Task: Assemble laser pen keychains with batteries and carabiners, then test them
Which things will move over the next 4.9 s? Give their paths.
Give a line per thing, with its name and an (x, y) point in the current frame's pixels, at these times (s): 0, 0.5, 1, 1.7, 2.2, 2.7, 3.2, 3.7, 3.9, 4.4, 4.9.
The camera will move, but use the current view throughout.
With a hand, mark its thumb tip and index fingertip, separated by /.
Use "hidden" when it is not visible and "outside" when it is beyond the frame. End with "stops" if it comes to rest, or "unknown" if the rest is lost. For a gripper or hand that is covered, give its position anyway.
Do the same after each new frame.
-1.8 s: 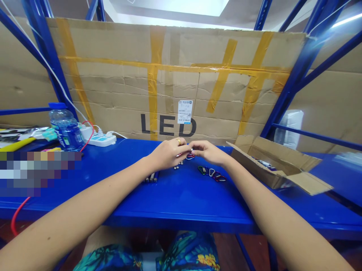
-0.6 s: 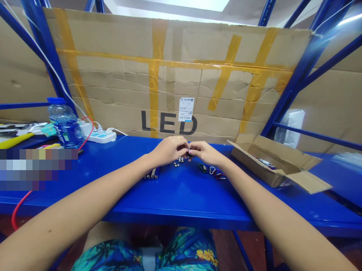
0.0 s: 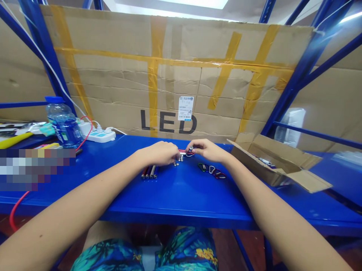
left hand: (173, 160)/(176, 162) (172, 159)/(173, 163) (171, 158)/(171, 163) (176, 164)/(172, 166) (187, 152)/(187, 153) (187, 149)/(191, 146) (186, 153)/(188, 153) (177, 165)/(176, 165) (179, 164)/(178, 164) (181, 160)/(180, 160) (190, 149)/(189, 150)

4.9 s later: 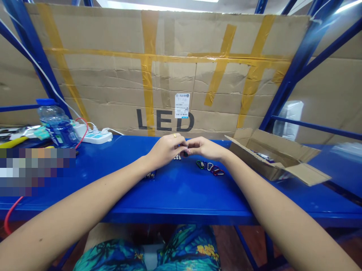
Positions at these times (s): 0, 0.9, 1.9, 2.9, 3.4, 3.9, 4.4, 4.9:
green laser pen: (187, 150) (188, 142) stops
left hand: (187, 147)/(186, 148) (169, 153)/(171, 156) (179, 145)/(181, 146) (181, 143)/(181, 144) stops
right hand: (185, 153)/(184, 154) (185, 147)/(187, 143) (184, 147)/(186, 144) (188, 144)/(189, 144) (185, 145)/(186, 144) (186, 143)/(185, 147) (186, 144)/(187, 144) (185, 146)/(186, 144)

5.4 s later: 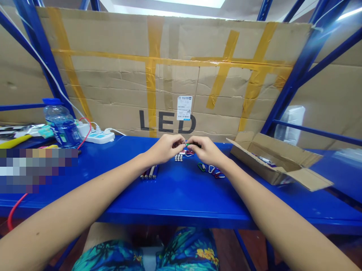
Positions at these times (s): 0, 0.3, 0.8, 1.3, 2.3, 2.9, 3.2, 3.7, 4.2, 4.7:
small silver end cap: (185, 145) (185, 145) (185, 144) hidden hidden hidden hidden (184, 144) (184, 144) (185, 137)
left hand: (184, 146)/(184, 147) (184, 146)/(184, 147) (184, 145)/(183, 147) (185, 147)/(185, 149) (186, 147)/(186, 150) (187, 152)/(189, 154) (186, 149)/(187, 152) (184, 145)/(183, 147) (185, 146)/(185, 147) (186, 141)/(184, 140)
right hand: (189, 146)/(187, 149) (187, 147)/(187, 147) (186, 147)/(189, 148) (188, 147)/(190, 154) (187, 150)/(188, 150) (188, 154)/(194, 153) (188, 154)/(190, 144) (187, 147)/(188, 145) (186, 147)/(189, 147) (187, 143)/(190, 138)

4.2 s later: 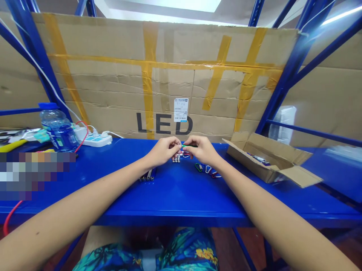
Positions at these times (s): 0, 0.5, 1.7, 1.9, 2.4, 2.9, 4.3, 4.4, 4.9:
green laser pen: (186, 146) (188, 142) (177, 149) (177, 149) (180, 154) (178, 155) hidden hidden (173, 146)
green carabiner: (199, 168) (199, 168) (191, 155) (190, 153) (187, 151) (186, 149) hidden hidden (184, 140)
small silver end cap: (181, 145) (182, 139) (178, 138) (178, 139) (182, 143) (181, 144) hidden hidden hidden
left hand: (182, 147)/(182, 148) (183, 142)/(181, 141) (179, 140)/(181, 137) (180, 141)/(182, 137) (186, 148)/(186, 143) (185, 147)/(184, 145) (180, 143)/(185, 140) (180, 143)/(184, 138) (178, 145)/(181, 142)
right hand: (183, 148)/(186, 148) (183, 145)/(187, 140) (188, 164)/(192, 165) (186, 152)/(189, 152) (186, 149)/(186, 147) (183, 149)/(186, 152) (181, 145)/(181, 145) (181, 146)/(180, 144) (185, 143)/(182, 141)

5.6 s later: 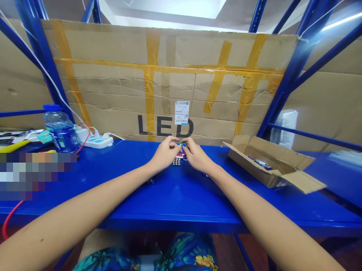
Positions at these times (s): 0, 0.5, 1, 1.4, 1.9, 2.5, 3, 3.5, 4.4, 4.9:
green laser pen: (177, 145) (178, 144) (184, 152) (182, 153) (181, 153) (179, 153) (182, 152) (181, 153) (181, 152) (183, 148)
green carabiner: (184, 144) (188, 148) (192, 161) (199, 166) (200, 167) hidden hidden hidden hidden hidden
left hand: (180, 147)/(180, 142) (178, 145)/(177, 141) (185, 150)/(188, 140) (163, 123)/(178, 133) (163, 124)/(179, 136) (164, 125)/(179, 138) stops
right hand: (183, 147)/(180, 144) (184, 151)/(183, 149) (184, 150)/(184, 154) (183, 156)/(188, 156) (182, 157)/(188, 158) (181, 156)/(183, 158) (184, 155)/(183, 157) (181, 156)/(179, 157) (182, 155)/(180, 156) (185, 151)/(185, 154)

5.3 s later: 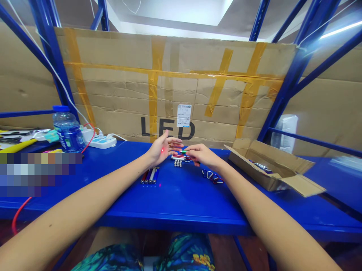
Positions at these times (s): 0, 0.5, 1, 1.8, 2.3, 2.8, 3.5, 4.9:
left hand: (169, 129)/(182, 142) (169, 129)/(182, 142) (170, 130)/(183, 142) (176, 134)/(183, 144) (178, 149)/(180, 147) (176, 146)/(177, 147) (176, 151)/(176, 151) (176, 152)/(176, 155)
right hand: (186, 153)/(183, 155) (185, 154)/(182, 156) (185, 154)/(182, 157) (186, 155)/(186, 157) (189, 153)/(187, 150) (190, 148)/(186, 147) (191, 151)/(188, 152) (191, 155)/(189, 157)

